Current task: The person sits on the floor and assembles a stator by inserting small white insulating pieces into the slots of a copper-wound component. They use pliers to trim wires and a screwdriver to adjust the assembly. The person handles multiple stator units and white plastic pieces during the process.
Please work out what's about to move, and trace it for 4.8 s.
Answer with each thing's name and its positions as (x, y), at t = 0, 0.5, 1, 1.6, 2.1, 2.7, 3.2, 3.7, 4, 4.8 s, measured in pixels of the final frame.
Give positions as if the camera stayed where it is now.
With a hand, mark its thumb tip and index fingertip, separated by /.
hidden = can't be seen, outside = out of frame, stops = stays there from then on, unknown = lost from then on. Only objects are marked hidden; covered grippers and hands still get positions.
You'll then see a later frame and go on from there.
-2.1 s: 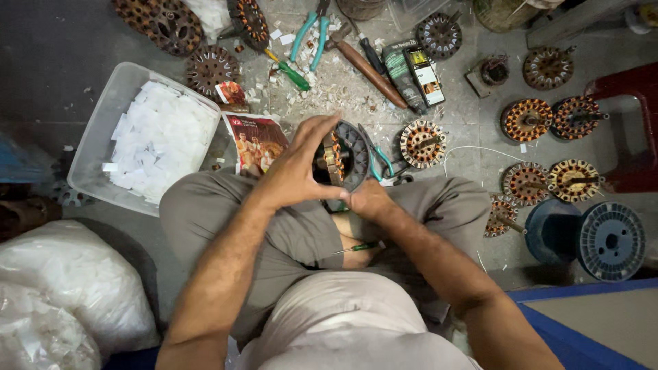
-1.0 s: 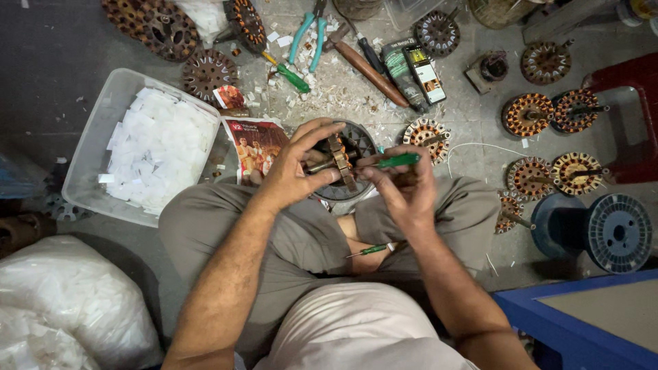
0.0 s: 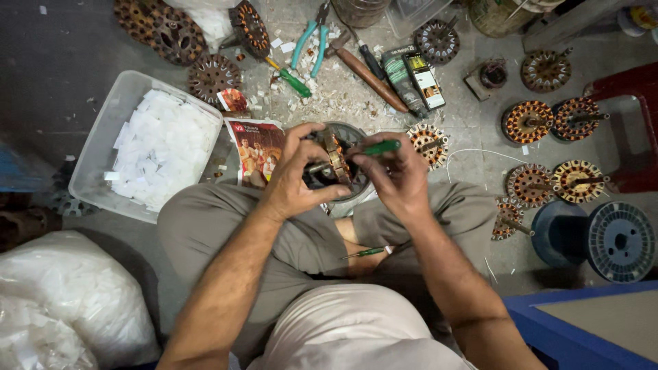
green-handled screwdriver: (378, 148) (364, 153) (367, 129) (367, 127) (365, 138) (384, 168) hidden hidden hidden hidden
left hand: (344, 192)/(326, 154) (346, 192)/(325, 174) (347, 193)/(330, 172) (349, 192)/(332, 171) (349, 193)/(336, 171) (157, 152)/(151, 146) outside unknown
right hand: (361, 160)/(372, 142) (350, 162)/(360, 147) (350, 152)/(362, 126) (352, 152)/(362, 124) (349, 158)/(366, 136) (360, 192)/(361, 174) (350, 185)/(358, 178) (359, 169)/(358, 161) (360, 175)/(361, 166) (364, 175)/(365, 168)

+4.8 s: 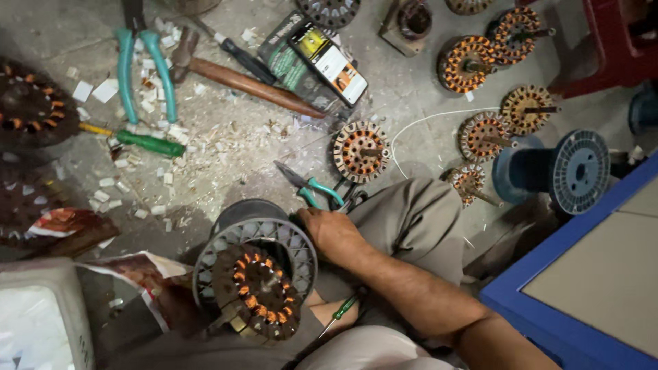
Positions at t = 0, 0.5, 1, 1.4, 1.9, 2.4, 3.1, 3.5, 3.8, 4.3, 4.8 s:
handful of white insulating pieces: hidden hidden (310, 319) (470, 276) (470, 275) (455, 262) stops
left hand: (211, 143)/(205, 127) (286, 240)/(285, 218) (343, 340)/(335, 302) (501, 284)/(499, 267) (480, 268)/(485, 249) (482, 274)/(472, 232) (439, 249)/(446, 228) (455, 248)/(456, 232) (453, 241)/(457, 225) (464, 287)/(471, 260) (379, 361)/(369, 336)
right hand: (304, 228)/(301, 216) (307, 236)/(309, 220) (378, 259)/(352, 246) (519, 264)/(480, 233) (524, 262)/(486, 232) (545, 272)/(510, 216) (511, 241)/(515, 212) (503, 251)/(508, 229) (495, 266)/(501, 254) (482, 297)/(488, 288) (385, 329)/(384, 322)

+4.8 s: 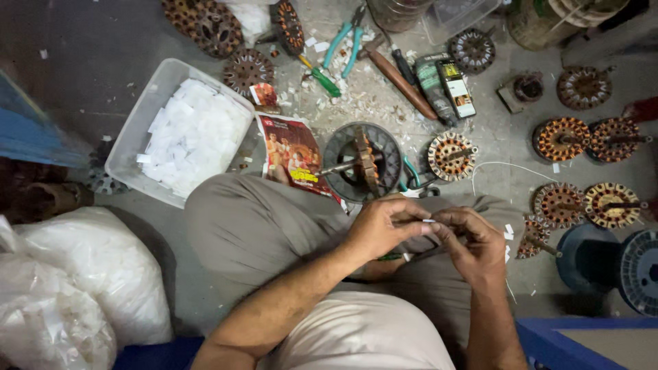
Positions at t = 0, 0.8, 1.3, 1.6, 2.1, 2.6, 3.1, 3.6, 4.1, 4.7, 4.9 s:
small white insulating piece: (428, 220) (398, 206) (376, 164) (376, 163) (377, 162) (375, 162) (375, 163) (376, 163) (376, 163) hidden hidden
left hand: (429, 230)/(427, 215) (392, 210)/(390, 204) (350, 163)/(358, 128) (356, 162)/(360, 130) (358, 163)/(360, 130) (358, 164)/(359, 130) (362, 174)/(362, 131) (362, 174)/(362, 132) (361, 171)/(353, 146) (359, 172)/(354, 163) (356, 171)/(351, 163)
right hand: (436, 227)/(439, 219) (406, 213)/(409, 203) (385, 173)/(379, 156) (381, 170)/(379, 157) (383, 169)/(380, 156) (381, 167)/(376, 156) (385, 172)/(377, 155) (384, 175)/(379, 160) (383, 169)/(381, 159) (378, 168)/(379, 163) (376, 169)/(375, 161)

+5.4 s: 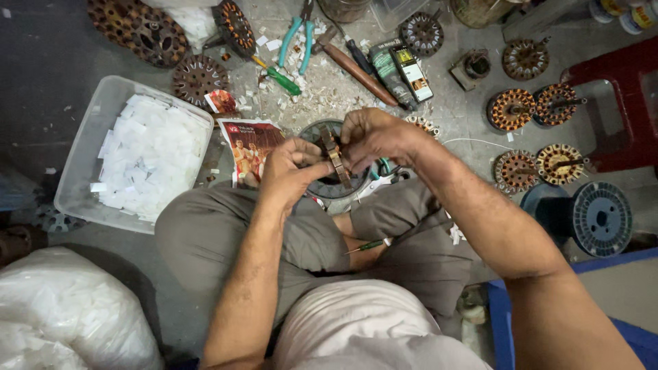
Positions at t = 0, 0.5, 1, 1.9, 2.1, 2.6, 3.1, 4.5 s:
green-handled screwdriver: hidden hidden (385, 181) hidden hidden hidden hidden (384, 161)
left hand: (330, 168)/(319, 152) (341, 190)/(317, 121) (362, 193)/(341, 124) (312, 155)/(307, 129) (319, 162)/(317, 136) (325, 161)/(314, 121) (334, 171)/(337, 129) (334, 174)/(339, 135)
right hand: (343, 156)/(343, 140) (427, 206)/(431, 197) (491, 220)/(492, 211) (486, 203)/(493, 203) (475, 205)/(484, 199) (438, 199)/(441, 191) (359, 177)/(362, 162) (363, 168)/(380, 156)

